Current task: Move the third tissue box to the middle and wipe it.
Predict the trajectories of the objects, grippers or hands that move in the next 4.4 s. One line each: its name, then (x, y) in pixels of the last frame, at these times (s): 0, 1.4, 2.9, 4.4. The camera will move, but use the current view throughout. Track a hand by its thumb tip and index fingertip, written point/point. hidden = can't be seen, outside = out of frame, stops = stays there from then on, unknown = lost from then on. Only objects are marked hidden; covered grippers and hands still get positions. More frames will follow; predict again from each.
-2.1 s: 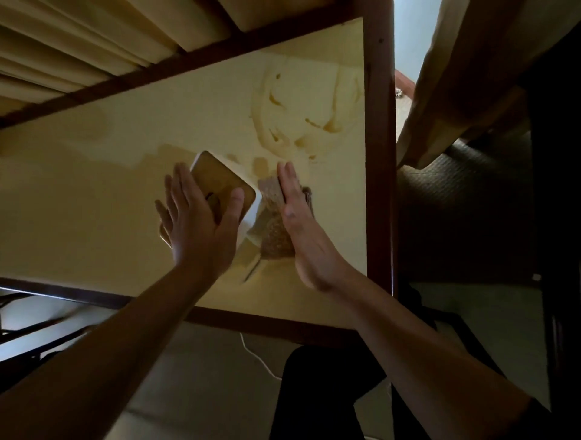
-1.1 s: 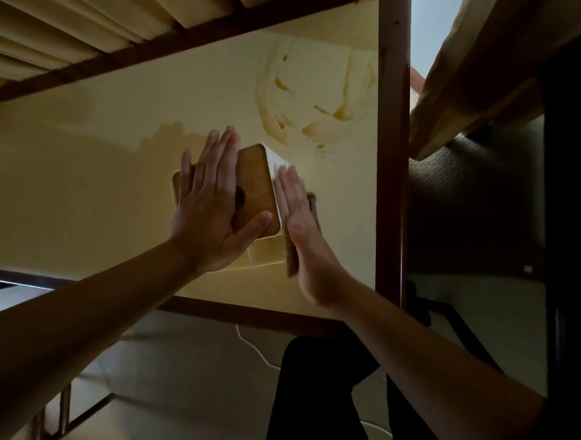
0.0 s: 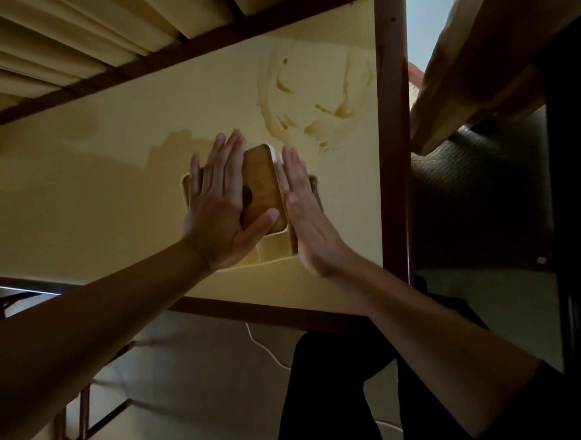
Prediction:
white tissue box with wooden lid: (243, 201) (243, 202) (245, 203) (233, 209)
brown cleaning cloth: (297, 207) (300, 191) (283, 158) (265, 172)
left hand: (281, 203)/(240, 139) (283, 202)/(241, 140) (277, 207)/(243, 142) (273, 222)/(216, 148)
right hand: (287, 192)/(286, 148) (281, 184)/(283, 144) (280, 136)/(268, 103) (252, 155)/(238, 128)

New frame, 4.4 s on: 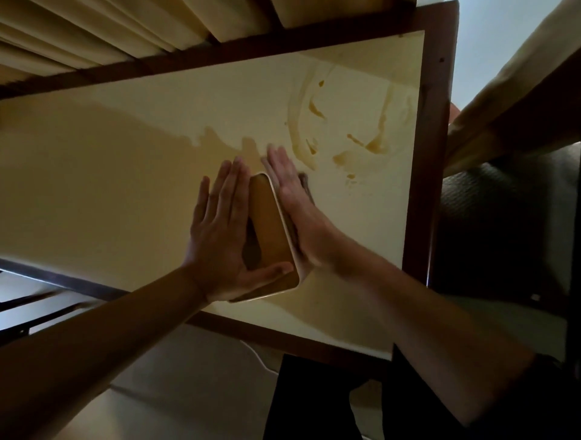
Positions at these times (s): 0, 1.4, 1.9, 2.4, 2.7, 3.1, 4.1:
brown cleaning cloth: (290, 201) (313, 275) (287, 195) (315, 259) (285, 190) (309, 276) (301, 232)
right hand: (280, 184)/(268, 151) (306, 269)/(298, 222) (272, 178)/(263, 150) (307, 253)/(294, 200) (266, 176)/(263, 144) (293, 266)/(291, 214) (290, 216)/(282, 179)

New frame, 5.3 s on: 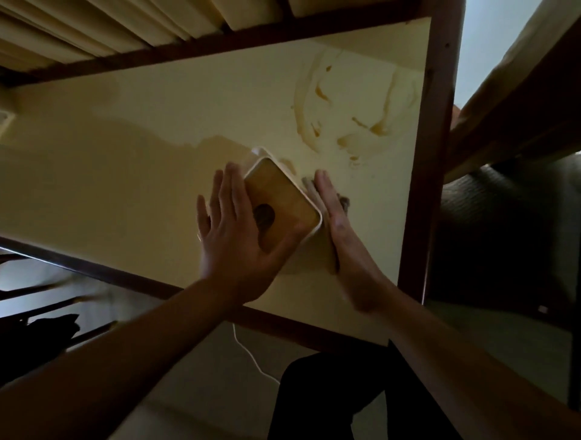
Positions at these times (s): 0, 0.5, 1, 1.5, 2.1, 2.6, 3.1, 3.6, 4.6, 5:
white tissue box with wooden lid: (262, 211) (274, 243) (274, 242) (274, 244) (275, 246) (277, 243) (275, 244) (275, 242) (271, 240) (268, 238)
brown cleaning cloth: (329, 218) (321, 190) (332, 268) (317, 192) (326, 209) (334, 284) (314, 180) (328, 280) (321, 210) (327, 244)
left hand: (305, 224)/(237, 163) (304, 280)/(278, 187) (303, 279)/(276, 187) (307, 281)/(279, 187) (306, 283)/(282, 189) (307, 282)/(281, 189) (304, 281)/(277, 190) (305, 280)/(278, 187) (304, 280)/(276, 190) (300, 284)/(277, 188)
right hand: (324, 208)/(316, 170) (322, 175)/(321, 139) (318, 260)/(326, 213) (316, 182)/(314, 140) (315, 200)/(314, 164) (325, 281)/(326, 233) (311, 169)/(314, 131) (318, 272)/(328, 222) (301, 199)/(311, 162) (279, 254)/(316, 192)

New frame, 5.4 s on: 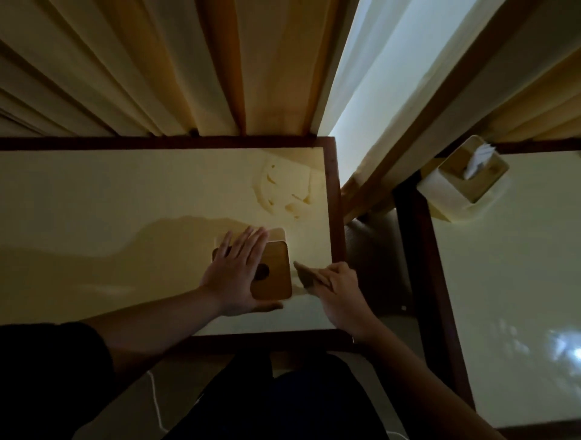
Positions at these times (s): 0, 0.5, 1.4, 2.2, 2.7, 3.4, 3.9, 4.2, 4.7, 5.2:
white tissue box with wooden lid: (256, 266) (229, 278) (209, 272) (158, 277) (125, 289) (151, 283) (170, 278) (172, 276) (168, 274) (167, 272)
brown cleaning cloth: (310, 277) (298, 304) (300, 299) (300, 299) (300, 299) (304, 303) (282, 306) (222, 305) (191, 292) (191, 281)
left hand: (284, 303)/(264, 231) (198, 299)/(260, 256) (239, 267)/(210, 226) (158, 273)/(139, 239) (114, 271)/(94, 240) (161, 275)/(159, 244) stops
right hand: (313, 275)/(303, 274) (299, 327)/(295, 315) (241, 277)/(247, 242) (158, 288)/(168, 244) (148, 292)/(151, 249) (280, 336)/(287, 314) (260, 309)/(263, 299) (214, 293)/(213, 294) (187, 300)/(184, 284) (184, 291)/(181, 260)

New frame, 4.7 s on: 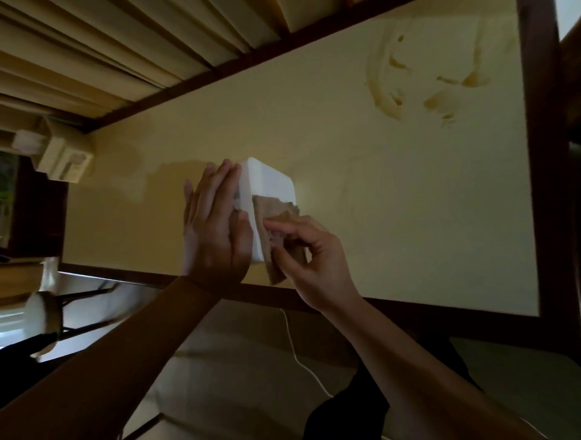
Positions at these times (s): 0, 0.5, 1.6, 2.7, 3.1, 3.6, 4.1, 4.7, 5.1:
brown cleaning cloth: (275, 234) (273, 219) (293, 233) (287, 230) (266, 189) (288, 200) (269, 204) (288, 199) (279, 219)
right hand: (276, 246)/(270, 224) (268, 233)/(265, 194) (282, 242)/(284, 204) (276, 242)/(281, 203) (258, 200)/(259, 162) (279, 202)/(284, 169) (260, 215)/(260, 175) (282, 201)/(286, 168) (267, 230)/(272, 193)

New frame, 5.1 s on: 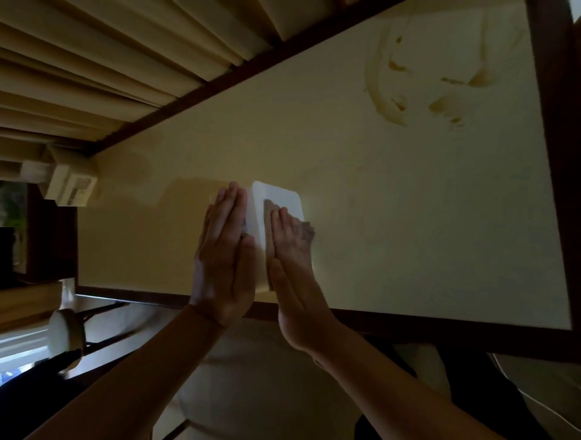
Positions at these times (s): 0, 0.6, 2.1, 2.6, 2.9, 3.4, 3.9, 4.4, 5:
white tissue box with wooden lid: (256, 234) (256, 237) (258, 239) (250, 234) (229, 236) (233, 230) (259, 221) (252, 246) (247, 256)
brown cleaning cloth: (287, 240) (297, 220) (362, 265) (446, 233) (446, 233) (446, 233) (446, 233) (446, 233) (443, 225)
left hand: (246, 233)/(238, 193) (246, 233)/(237, 195) (239, 233)/(238, 195) (239, 223)/(239, 186) (194, 220)/(190, 183) (215, 230)/(202, 195) (261, 202)/(238, 147) (264, 230)/(257, 184) (304, 153)/(299, 111)
right hand: (276, 255)/(277, 214) (286, 223)/(292, 190) (362, 265)/(377, 273) (392, 297)/(403, 277) (264, 258)/(270, 210) (200, 274)/(215, 195) (249, 246)/(283, 177) (278, 261)/(285, 219) (415, 241)/(415, 202)

